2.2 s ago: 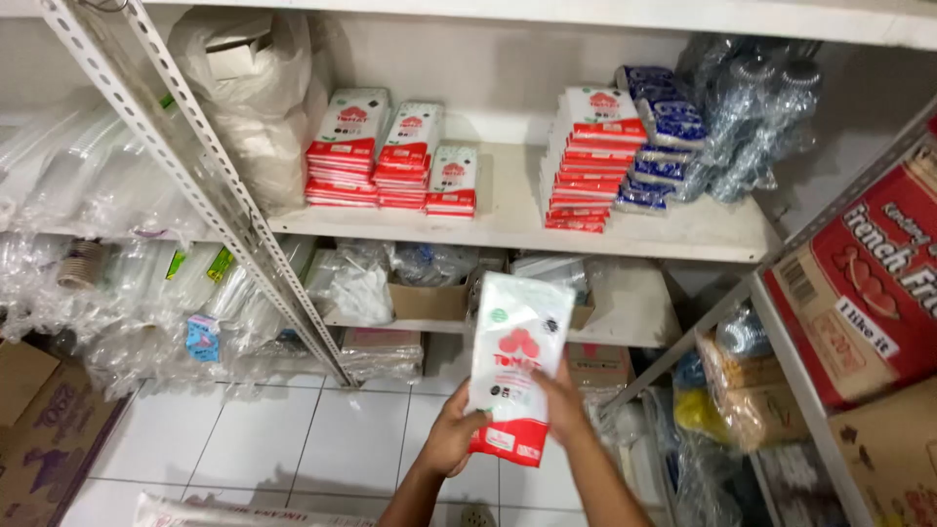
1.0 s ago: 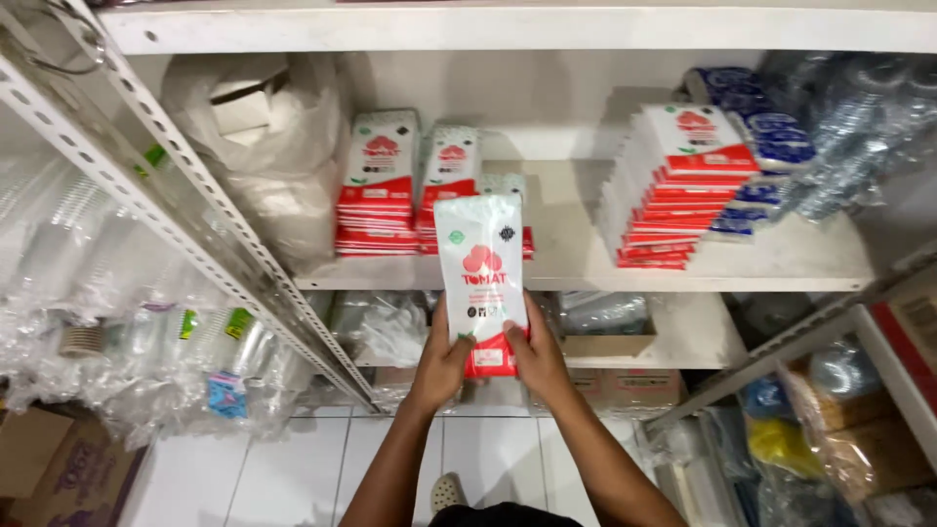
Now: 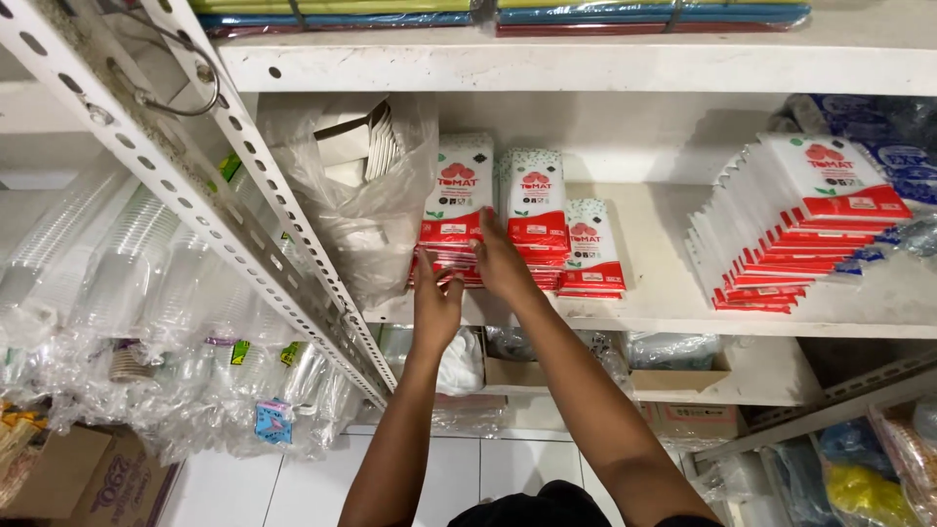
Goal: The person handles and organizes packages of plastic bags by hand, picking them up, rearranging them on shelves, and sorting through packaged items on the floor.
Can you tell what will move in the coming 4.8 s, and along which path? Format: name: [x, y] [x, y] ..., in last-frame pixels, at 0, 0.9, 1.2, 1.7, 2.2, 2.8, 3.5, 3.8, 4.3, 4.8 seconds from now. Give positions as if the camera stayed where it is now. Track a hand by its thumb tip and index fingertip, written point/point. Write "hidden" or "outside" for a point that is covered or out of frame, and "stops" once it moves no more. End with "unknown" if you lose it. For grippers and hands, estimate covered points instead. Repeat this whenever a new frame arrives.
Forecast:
red and white Tomat plastic bag pack: [457, 190] [477, 195] stops
left hand: [456, 275]/[422, 245] [500, 334]/[475, 300] [566, 416]/[550, 377] outside outside outside outside outside outside outside
right hand: [470, 236]/[483, 199] [497, 338]/[483, 298] [578, 408]/[561, 379] outside outside outside outside outside outside outside

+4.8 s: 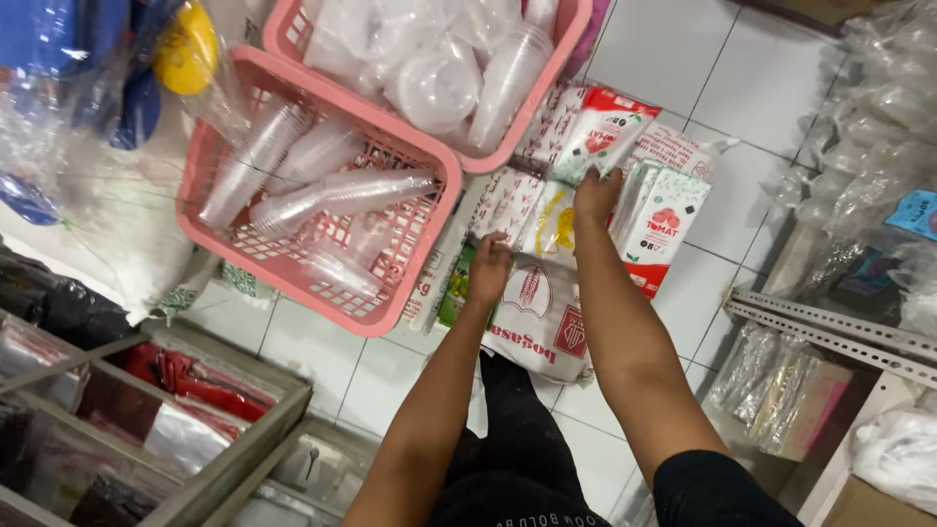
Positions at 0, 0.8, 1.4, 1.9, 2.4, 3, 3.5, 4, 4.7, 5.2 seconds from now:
red and white Tomat plastic bag pack: [602, 138] [567, 403] outside outside outside outside outside outside outside outside
left hand: [507, 251]/[506, 237] [543, 295]/[579, 312] [642, 496]/[670, 491] outside outside outside outside outside outside outside
right hand: [593, 167]/[603, 168] [588, 427]/[588, 409] outside outside outside outside outside outside outside outside

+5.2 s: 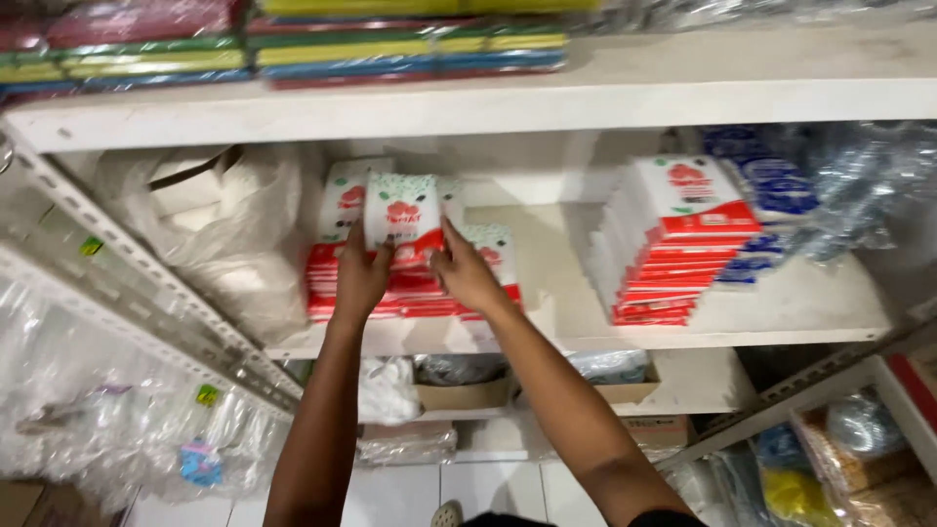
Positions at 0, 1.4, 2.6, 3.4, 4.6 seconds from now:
red and white Tomat plastic bag pack: [403, 220] [438, 210] stops
left hand: [389, 243]/[379, 214] [427, 308]/[416, 275] [489, 513]/[473, 490] outside outside
right hand: [433, 254]/[442, 214] [452, 308]/[454, 269] [540, 457]/[531, 422] outside outside

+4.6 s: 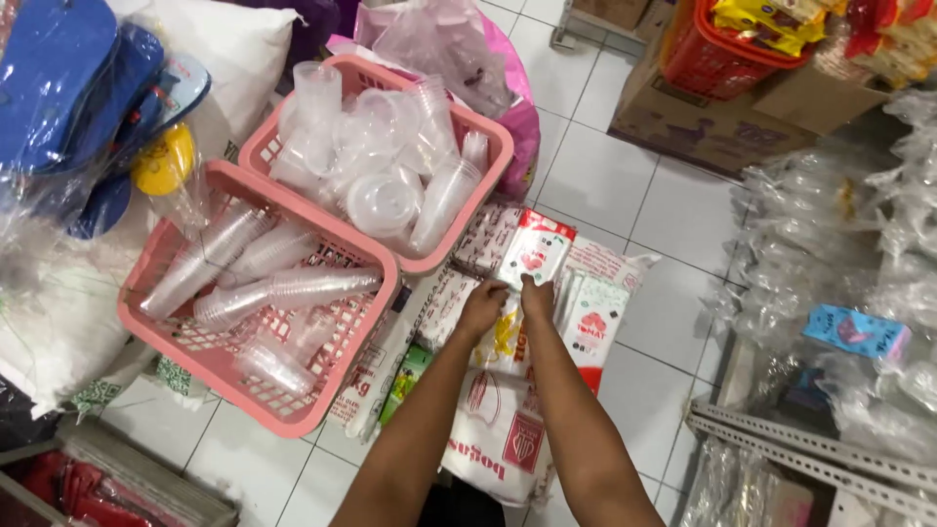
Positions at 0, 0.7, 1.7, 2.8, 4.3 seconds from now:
red and white Tomat plastic bag pack: [534, 253] [540, 225] outside outside outside
left hand: [507, 291]/[509, 285] [501, 343]/[510, 338] outside/[399, 515] outside outside
right hand: [521, 270]/[540, 273] [536, 253]/[548, 250] outside outside outside

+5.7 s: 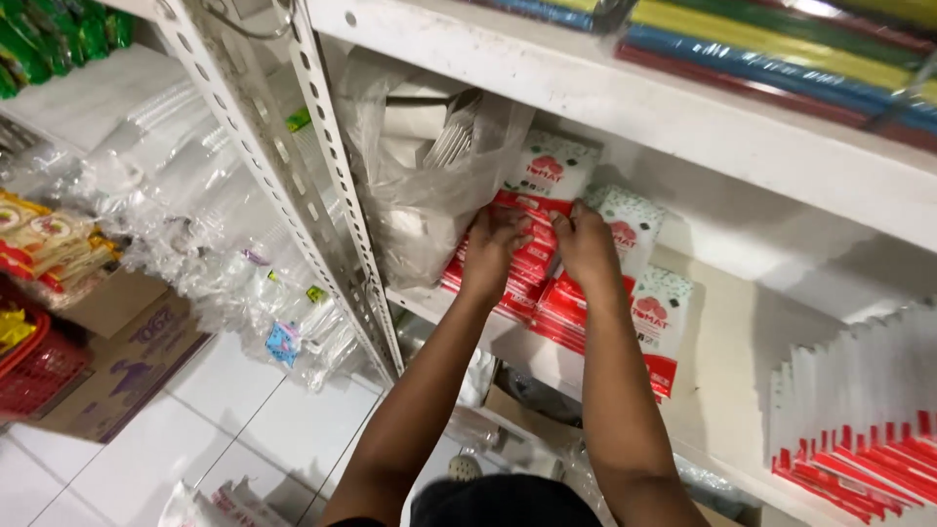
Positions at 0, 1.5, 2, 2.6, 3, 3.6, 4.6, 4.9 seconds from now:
left hand: [513, 227]/[507, 202] outside outside outside outside outside outside outside
right hand: [555, 212]/[558, 215] outside outside outside outside outside outside outside

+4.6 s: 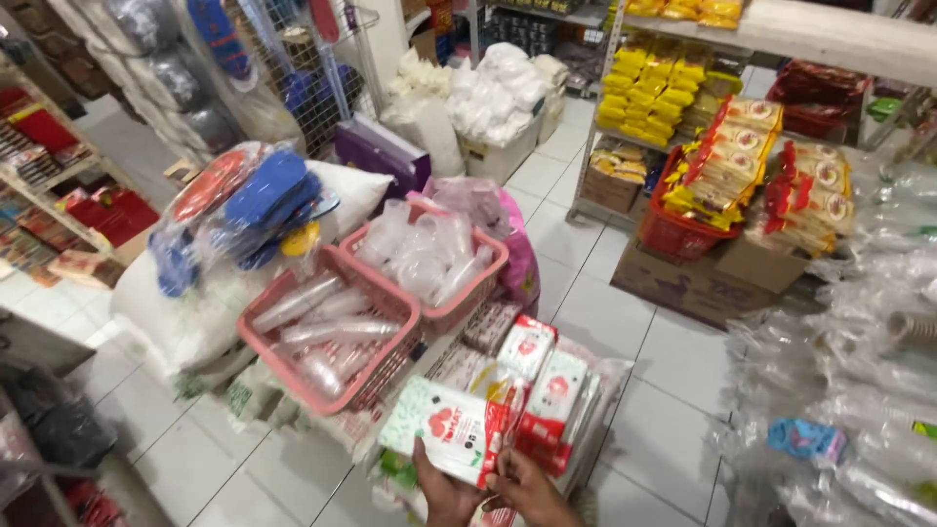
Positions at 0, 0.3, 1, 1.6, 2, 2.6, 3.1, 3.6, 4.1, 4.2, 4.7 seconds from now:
red and white Tomat plastic bag pack: [445, 429] [420, 468] outside outside outside outside outside outside outside outside outside
left hand: [418, 441]/[449, 417] [388, 470]/[427, 450] outside outside outside outside outside outside outside outside outside
right hand: [488, 480]/[502, 480] outside outside outside outside outside outside outside outside outside outside

